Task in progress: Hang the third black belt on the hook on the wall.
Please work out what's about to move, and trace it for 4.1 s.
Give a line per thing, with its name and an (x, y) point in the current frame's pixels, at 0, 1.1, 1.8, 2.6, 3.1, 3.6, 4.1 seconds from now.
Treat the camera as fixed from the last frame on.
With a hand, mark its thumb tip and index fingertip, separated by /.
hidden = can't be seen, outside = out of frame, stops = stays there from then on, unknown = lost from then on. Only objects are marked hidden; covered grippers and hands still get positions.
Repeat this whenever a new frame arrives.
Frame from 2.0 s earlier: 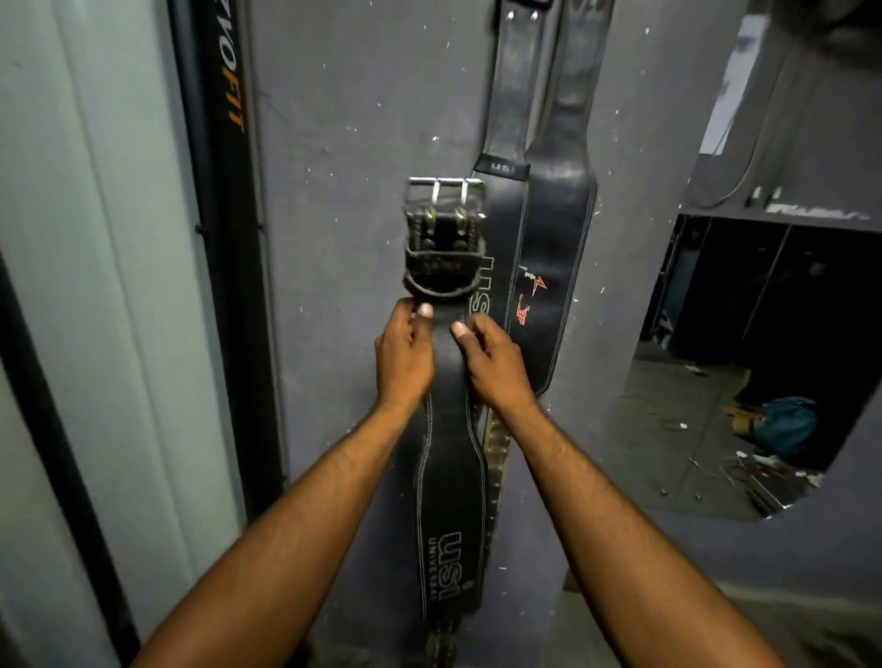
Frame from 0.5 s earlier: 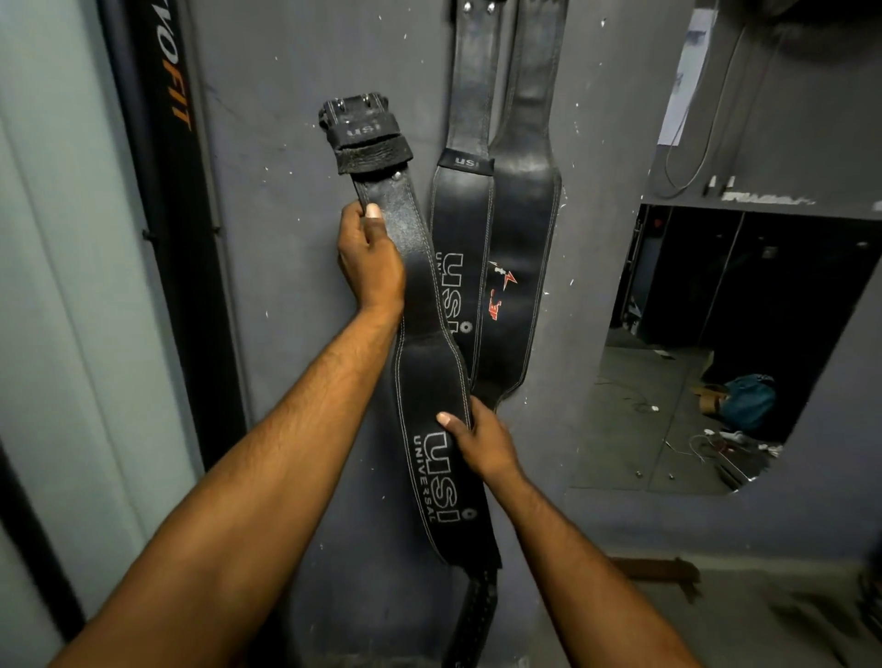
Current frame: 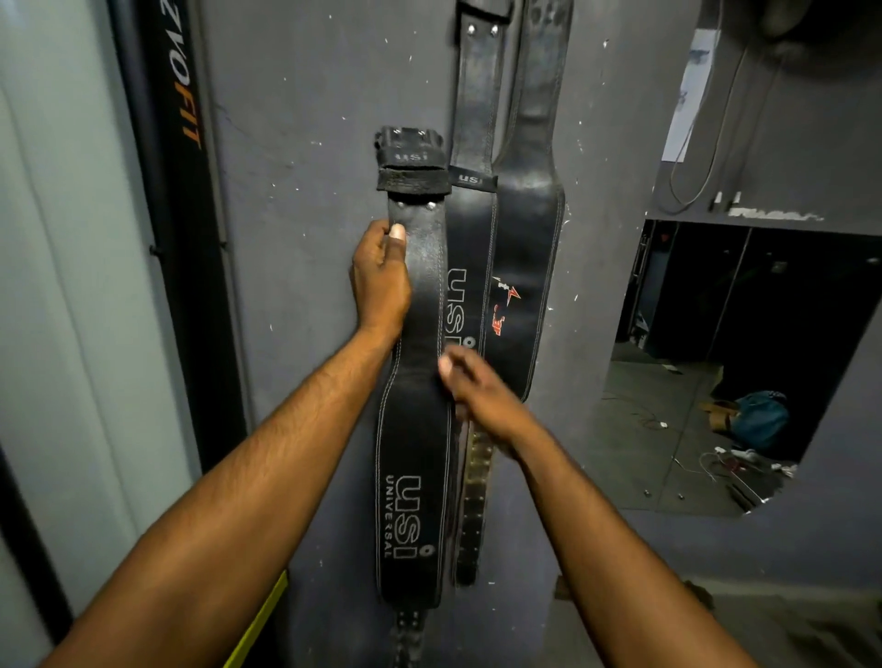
black leather USI belt: (415, 455) (426, 443) (432, 457) (433, 548) (407, 512) (410, 375) (412, 254)
left hand: (399, 233)/(411, 236) (425, 387)/(435, 359) (405, 374)/(420, 372) (443, 305)/(422, 270) (410, 288)/(383, 242) (410, 162)/(384, 120) outside
right hand: (443, 360)/(440, 342) (469, 240)/(505, 212) (462, 263)/(492, 232) (469, 297)/(465, 296) (438, 277)/(457, 245) (440, 146)/(466, 110) outside

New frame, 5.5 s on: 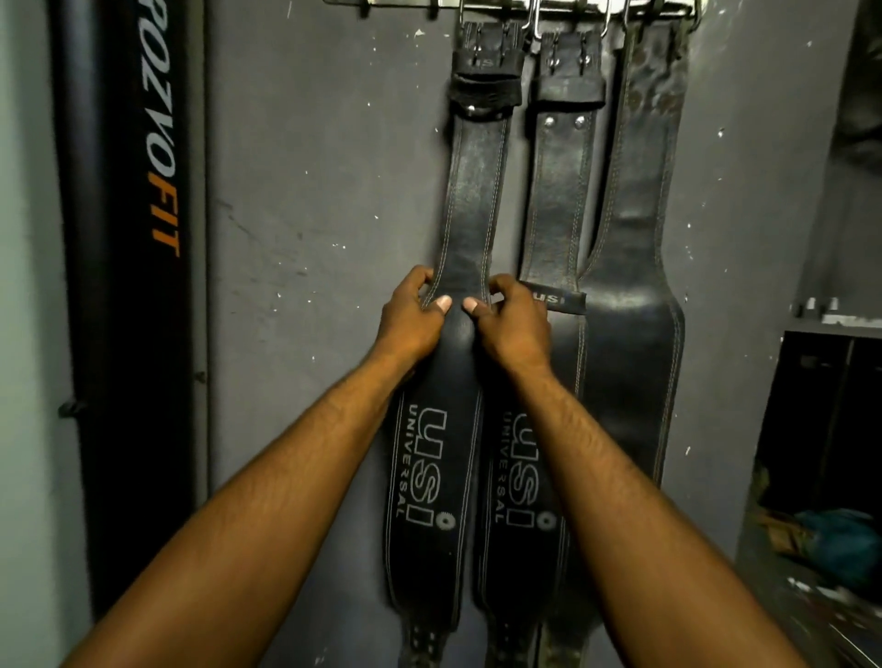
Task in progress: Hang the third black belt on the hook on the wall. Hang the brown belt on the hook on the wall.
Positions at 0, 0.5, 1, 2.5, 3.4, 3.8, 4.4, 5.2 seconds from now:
black leather USI belt: (436, 420) (455, 512) hidden hidden hidden hidden hidden hidden
left hand: (451, 297)/(451, 283) (455, 322)/(446, 290) (437, 368)/(417, 337) unknown
right hand: (464, 297)/(480, 285) (469, 331)/(481, 313) (459, 382)/(501, 333) unknown

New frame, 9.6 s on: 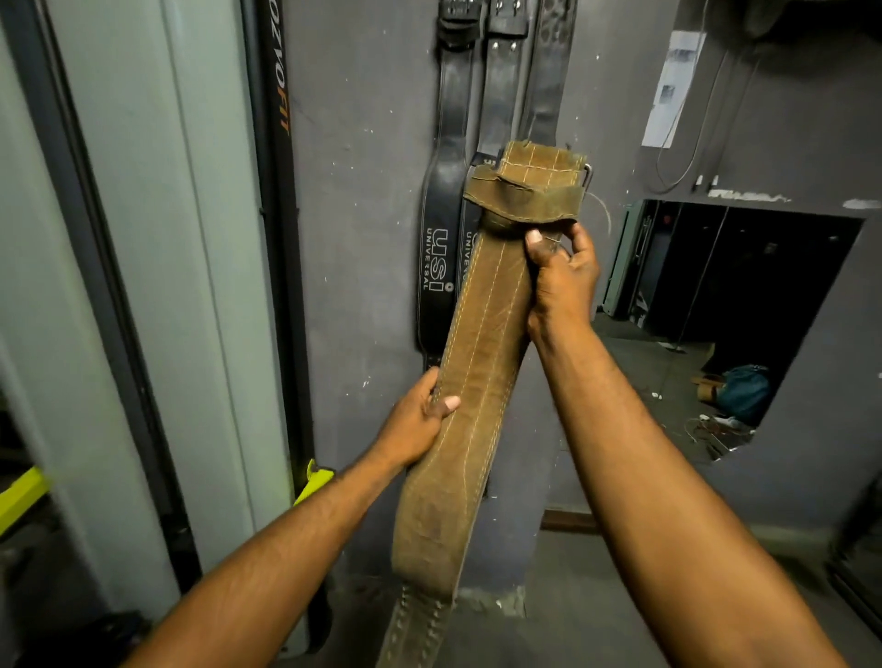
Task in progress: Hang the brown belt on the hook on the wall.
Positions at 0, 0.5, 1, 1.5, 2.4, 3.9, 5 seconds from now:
brown belt: (471, 388) (465, 396) (475, 418) (484, 437) (419, 257) (409, 171) (403, 196)
left hand: (458, 394)/(463, 373) (438, 456)/(432, 438) (435, 237)/(448, 246) (445, 292)/(440, 293) (412, 118)/(401, 105) outside/(405, 3) (387, 247)/(378, 241)
right hand: (527, 241)/(557, 223) (523, 251)/(549, 232) (483, 303)/(491, 264) (501, 292)/(482, 306) (445, 120)/(463, 115) (422, 30)/outside (423, 247)/(420, 243)

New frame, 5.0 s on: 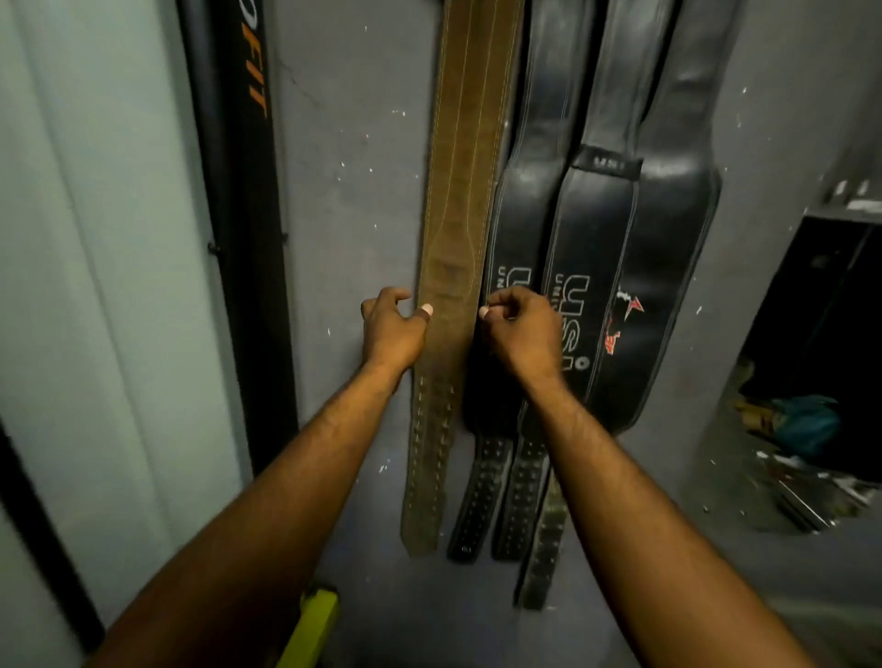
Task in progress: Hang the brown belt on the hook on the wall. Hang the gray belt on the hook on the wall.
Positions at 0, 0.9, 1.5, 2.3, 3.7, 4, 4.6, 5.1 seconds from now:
gray belt: hidden outside outside outside outside outside (600, 664) (612, 647)
left hand: (426, 300)/(412, 288) outside outside outside outside (535, 561)/(531, 519) (575, 348)/(572, 313) (560, 318)/(548, 282)
right hand: (488, 305)/(483, 297) outside outside outside outside/(538, 661) (609, 552)/(596, 500) (660, 423)/(643, 411) (660, 454)/(642, 487)

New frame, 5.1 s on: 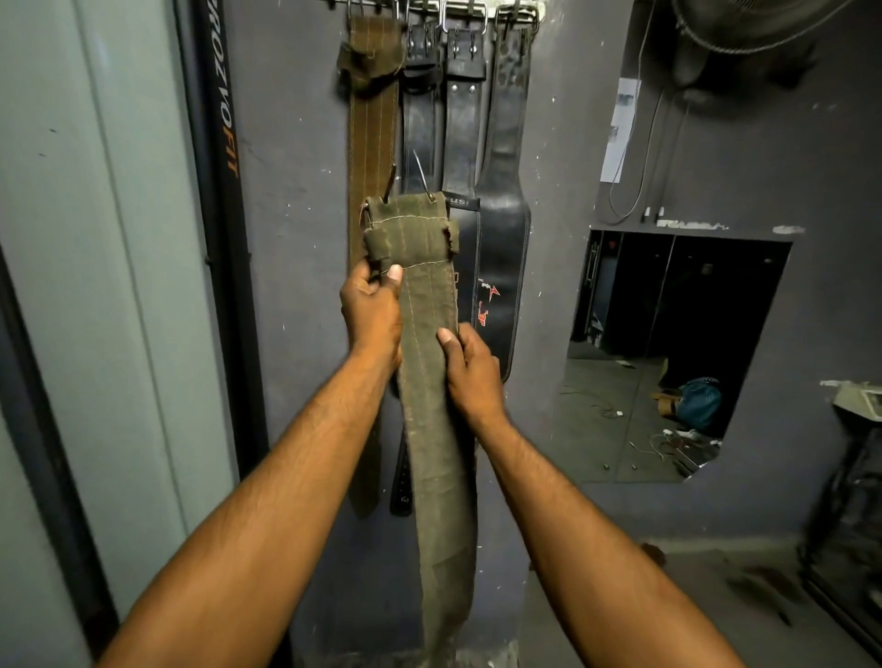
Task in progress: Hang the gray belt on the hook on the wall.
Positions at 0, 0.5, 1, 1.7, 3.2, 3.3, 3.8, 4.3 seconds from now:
gray belt: (437, 427) (429, 418) (423, 413) (407, 437) (413, 405) (406, 406) (418, 410) (406, 433)
left hand: (396, 273)/(393, 259) (388, 248)/(386, 234) (382, 234)/(380, 218) (395, 252)/(401, 239) (407, 377)/(412, 347) (403, 371)/(409, 352) (395, 435)/(403, 423) (382, 405)/(391, 411)
right hand: (444, 328)/(441, 346) (441, 382)/(434, 389) (438, 397)/(432, 397) (431, 371)/(426, 368) (459, 224)/(467, 208) (459, 224)/(467, 208) (461, 226)/(469, 210) (432, 265)/(438, 252)

